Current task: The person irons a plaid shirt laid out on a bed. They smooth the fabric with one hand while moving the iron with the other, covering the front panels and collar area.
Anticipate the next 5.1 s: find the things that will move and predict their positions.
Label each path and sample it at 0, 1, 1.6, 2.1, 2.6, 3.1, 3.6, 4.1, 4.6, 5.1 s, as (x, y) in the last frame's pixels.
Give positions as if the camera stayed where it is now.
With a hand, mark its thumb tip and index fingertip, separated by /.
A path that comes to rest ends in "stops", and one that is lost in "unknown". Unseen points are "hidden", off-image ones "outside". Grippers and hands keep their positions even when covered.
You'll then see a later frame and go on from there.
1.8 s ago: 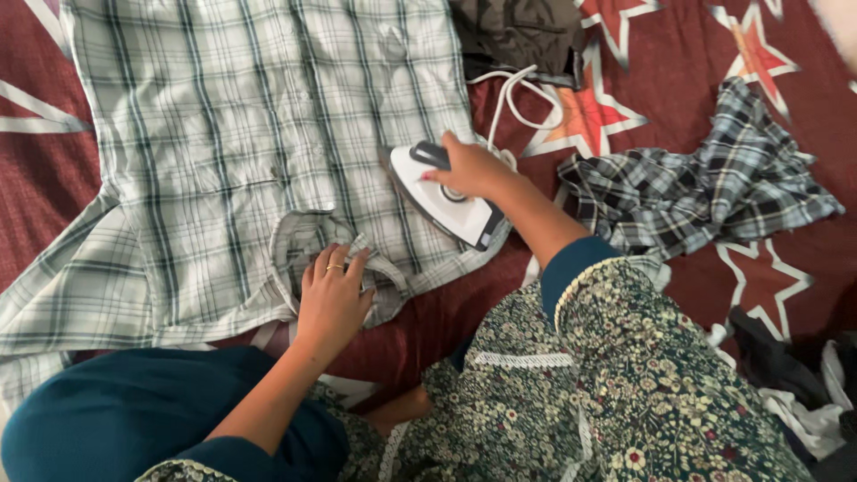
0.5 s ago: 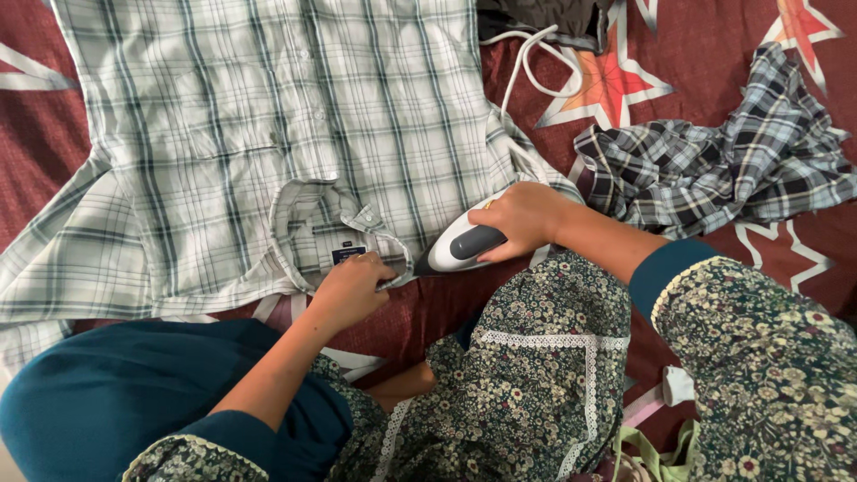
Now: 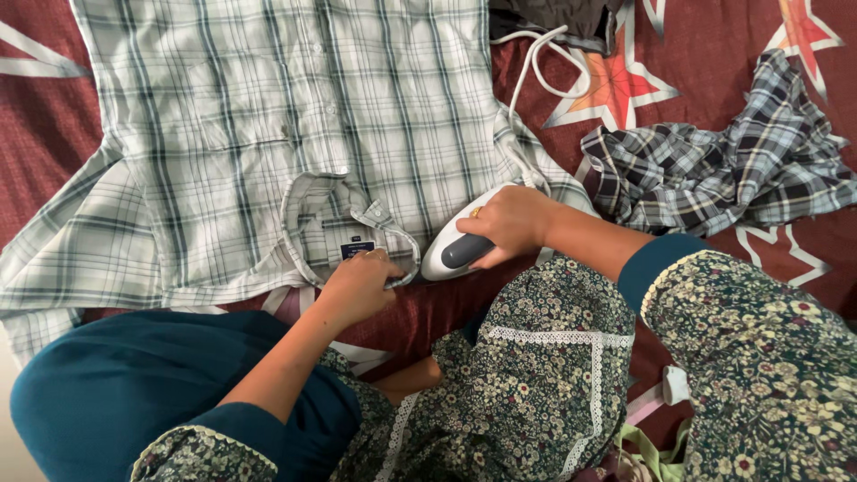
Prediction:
white and grey iron: (469, 241) (464, 247) (487, 237) (479, 235) (465, 247) (494, 248) (491, 231) (471, 216) (399, 142) (419, 183)
right hand: (476, 268)/(474, 231) (471, 272)/(469, 235) (487, 255)/(492, 224) (482, 260)/(489, 227) (473, 272)/(473, 237) (489, 268)/(493, 234) (485, 246)/(496, 215) (460, 217)/(484, 198) (377, 117)/(413, 115) (398, 165)/(429, 151)

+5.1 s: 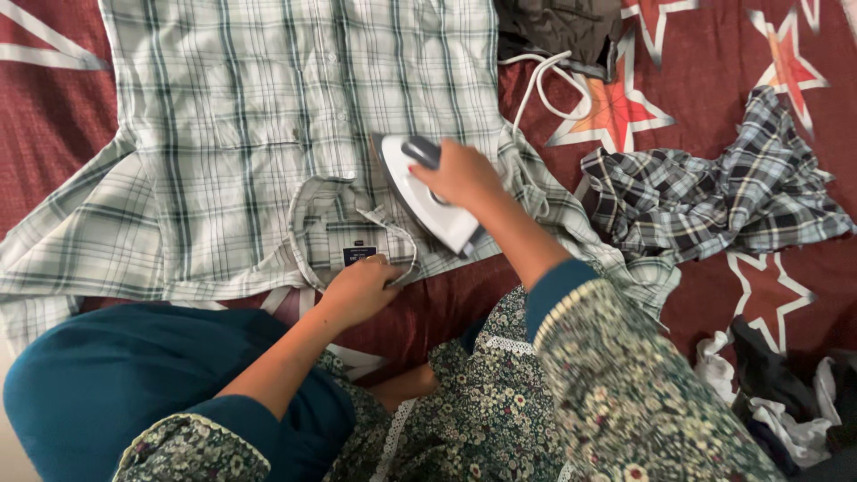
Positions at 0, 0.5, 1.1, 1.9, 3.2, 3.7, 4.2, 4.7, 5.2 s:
white and grey iron: (430, 191) (426, 221) (391, 132) (480, 180) (445, 184) (440, 76) (449, 143) (433, 193) (396, 96)
left hand: (397, 289)/(406, 271) (397, 291)/(397, 282) (402, 289)/(407, 267) (404, 292)/(408, 262) (407, 293)/(406, 261) (414, 286)/(406, 259) stops
right hand: (411, 172)/(443, 160) (409, 202)/(439, 193) (365, 101)/(400, 103) (468, 147)/(500, 151) (427, 157)/(461, 159) (426, 41)/(458, 52) (430, 111)/(464, 116) (413, 170)/(445, 172) (378, 60)/(410, 67)

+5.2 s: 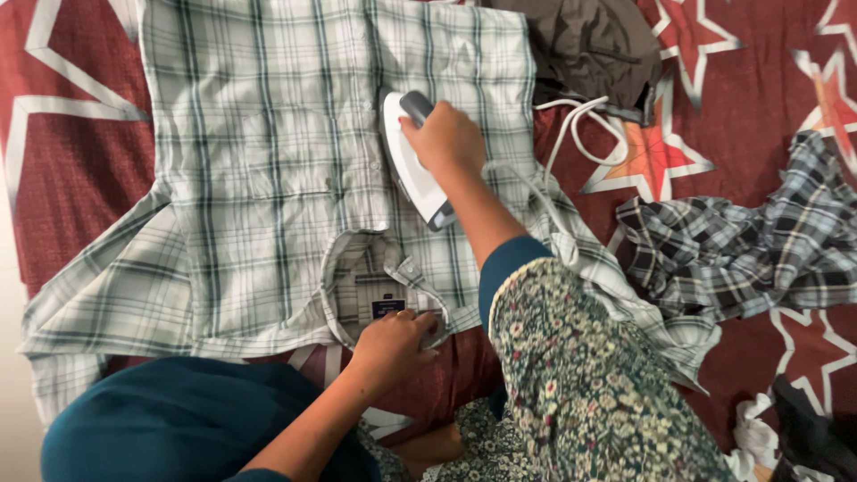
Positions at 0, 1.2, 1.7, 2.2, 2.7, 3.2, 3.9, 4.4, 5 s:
white and grey iron: (419, 157) (471, 217) (475, 143) (472, 211) (496, 242) (511, 157) (490, 267) (511, 224) (525, 168)
left hand: (435, 357)/(428, 326) (439, 358)/(430, 329) (361, 229)/(334, 191) (355, 230)/(338, 215) (430, 324)/(396, 325) (435, 353)/(402, 330) (432, 349)/(423, 319) (423, 357)/(422, 322) (421, 356)/(427, 331)
right hand: (401, 122)/(434, 127) (457, 184)/(494, 187) (463, 104)/(497, 111) (458, 181)/(494, 182) (485, 210)/(518, 217) (503, 118)/(531, 127) (474, 245)/(509, 243) (502, 186)/(534, 193) (517, 128)/(543, 144)

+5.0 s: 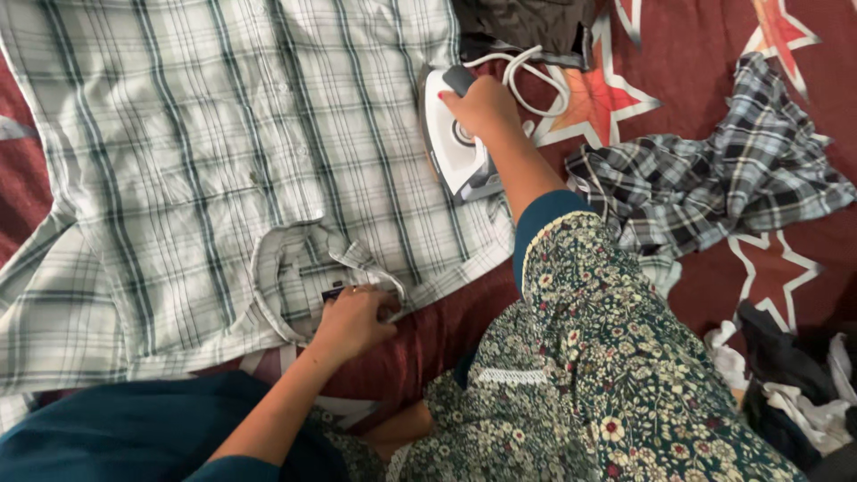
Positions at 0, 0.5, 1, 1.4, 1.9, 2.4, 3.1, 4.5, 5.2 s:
white and grey iron: (459, 134) (472, 242) (491, 280) (466, 291) (482, 284) (472, 289) (467, 289) (469, 285) (489, 253)
right hand: (442, 95)/(473, 108) (453, 237)/(477, 212) (497, 303)/(499, 264) (474, 317)/(470, 277) (491, 310)/(487, 273) (479, 311)/(474, 274) (478, 316)/(473, 278) (479, 307)/(473, 271) (482, 275)/(486, 241)

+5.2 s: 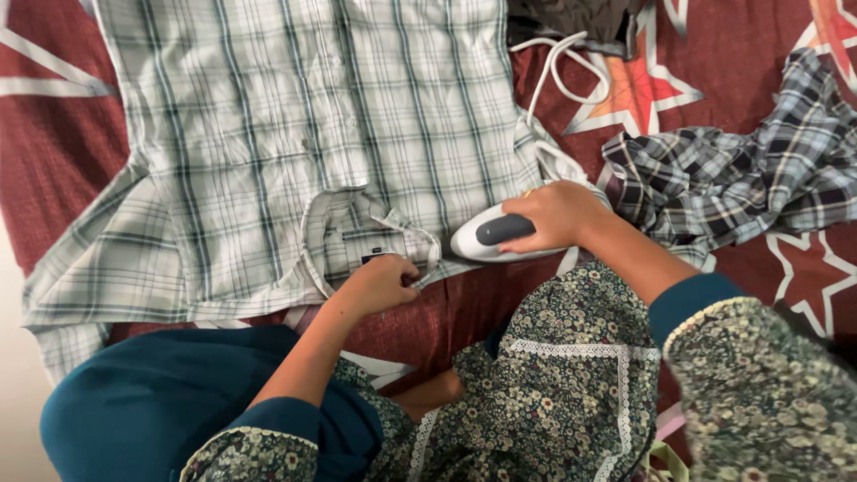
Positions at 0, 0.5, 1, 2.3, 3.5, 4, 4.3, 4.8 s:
white and grey iron: (512, 230) (468, 165) (453, 123) (418, 79) (390, 109) (392, 108) (414, 172) (492, 136)
left hand: (412, 293)/(414, 276) (422, 297)/(415, 280) (425, 299)/(413, 282) (432, 288)/(424, 272) (370, 216)/(355, 175) (374, 214)/(356, 171) (372, 219)/(362, 179) (380, 227)/(378, 181)
right hand: (503, 251)/(509, 219) (452, 147)/(481, 134) (434, 94)/(466, 94) (399, 40)/(432, 51) (372, 68)/(402, 77) (369, 69)/(402, 75) (397, 142)/(430, 147) (486, 94)/(515, 109)

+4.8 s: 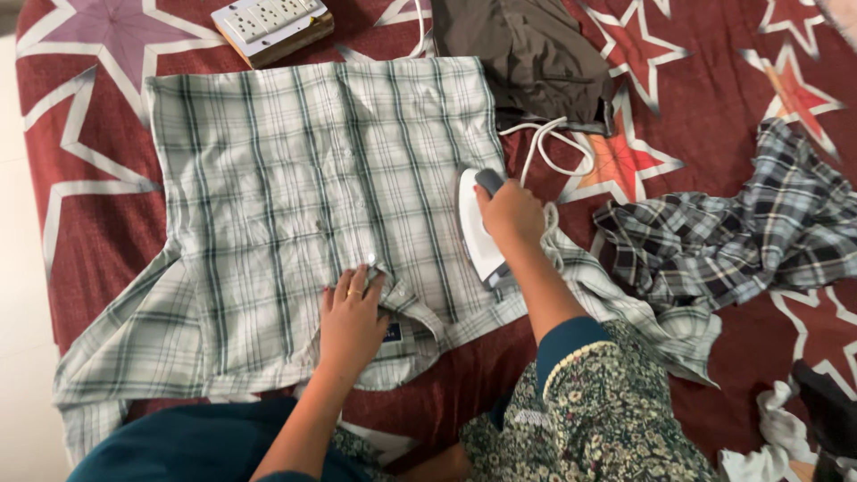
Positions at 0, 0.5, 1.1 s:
white and grey iron: (487, 224) (489, 184) (440, 295)
right hand: (476, 188)/(506, 197) (483, 145)/(505, 160) (417, 272)/(449, 267)

